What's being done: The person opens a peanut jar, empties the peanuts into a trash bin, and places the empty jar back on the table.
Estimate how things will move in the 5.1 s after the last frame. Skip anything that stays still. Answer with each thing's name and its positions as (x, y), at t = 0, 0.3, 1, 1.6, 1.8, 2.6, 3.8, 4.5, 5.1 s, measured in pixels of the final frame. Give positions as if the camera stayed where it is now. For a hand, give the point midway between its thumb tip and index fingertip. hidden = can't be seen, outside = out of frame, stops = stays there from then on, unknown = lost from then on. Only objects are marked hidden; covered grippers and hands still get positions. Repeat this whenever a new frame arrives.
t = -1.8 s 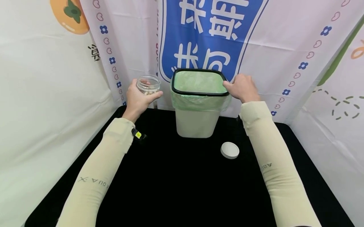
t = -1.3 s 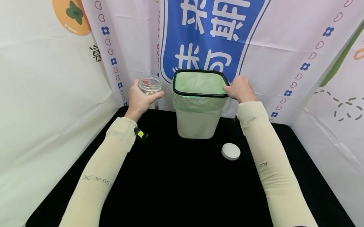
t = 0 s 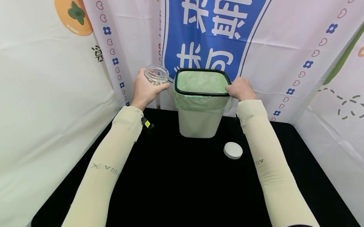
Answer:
clear plastic jar: (156, 76) (157, 76) (160, 72) (166, 68) (168, 67) (171, 65) (179, 64) (183, 64) (186, 65)
left hand: (155, 77) (156, 76) (159, 73) (164, 70) (166, 68) (168, 67) (174, 67) (176, 67) (177, 66)

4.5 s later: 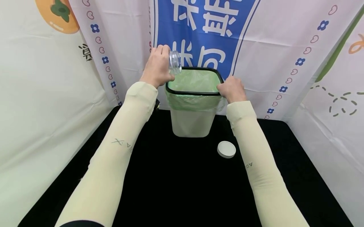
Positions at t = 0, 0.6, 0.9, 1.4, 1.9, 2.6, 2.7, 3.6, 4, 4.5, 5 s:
clear plastic jar: (173, 62) (176, 63) (178, 63) (180, 64) (181, 65) (182, 68) (183, 69) (186, 70) stops
left hand: (167, 65) (167, 64) (169, 62) (170, 63) (170, 62) (174, 62) (174, 61) (177, 61) stops

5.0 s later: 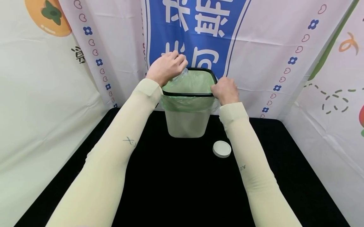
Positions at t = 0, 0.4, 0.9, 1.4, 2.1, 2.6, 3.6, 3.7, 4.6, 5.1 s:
clear plastic jar: (179, 73) (179, 74) (180, 75) (181, 76) (181, 75) (179, 74) (177, 69) (176, 68) (171, 66) (168, 66)
left hand: (171, 64) (173, 62) (175, 63) (177, 63) (178, 63) (175, 62) (167, 64) (167, 65) (164, 68) (162, 69)

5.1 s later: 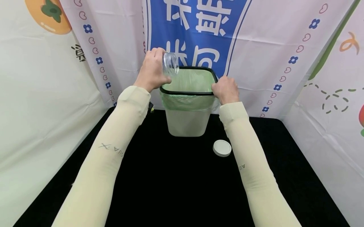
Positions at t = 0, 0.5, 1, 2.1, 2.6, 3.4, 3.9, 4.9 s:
clear plastic jar: (169, 64) (166, 64) (163, 65) (163, 77) (162, 85) (161, 96) (161, 105) (169, 120)
left hand: (163, 67) (162, 68) (161, 68) (163, 81) (163, 87) (163, 99) (163, 106) (171, 120)

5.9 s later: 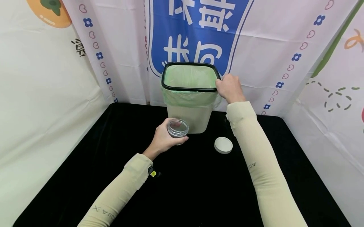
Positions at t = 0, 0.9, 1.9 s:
clear plastic jar: (177, 130) (180, 136) (182, 140)
left hand: (178, 128) (179, 135) (181, 138)

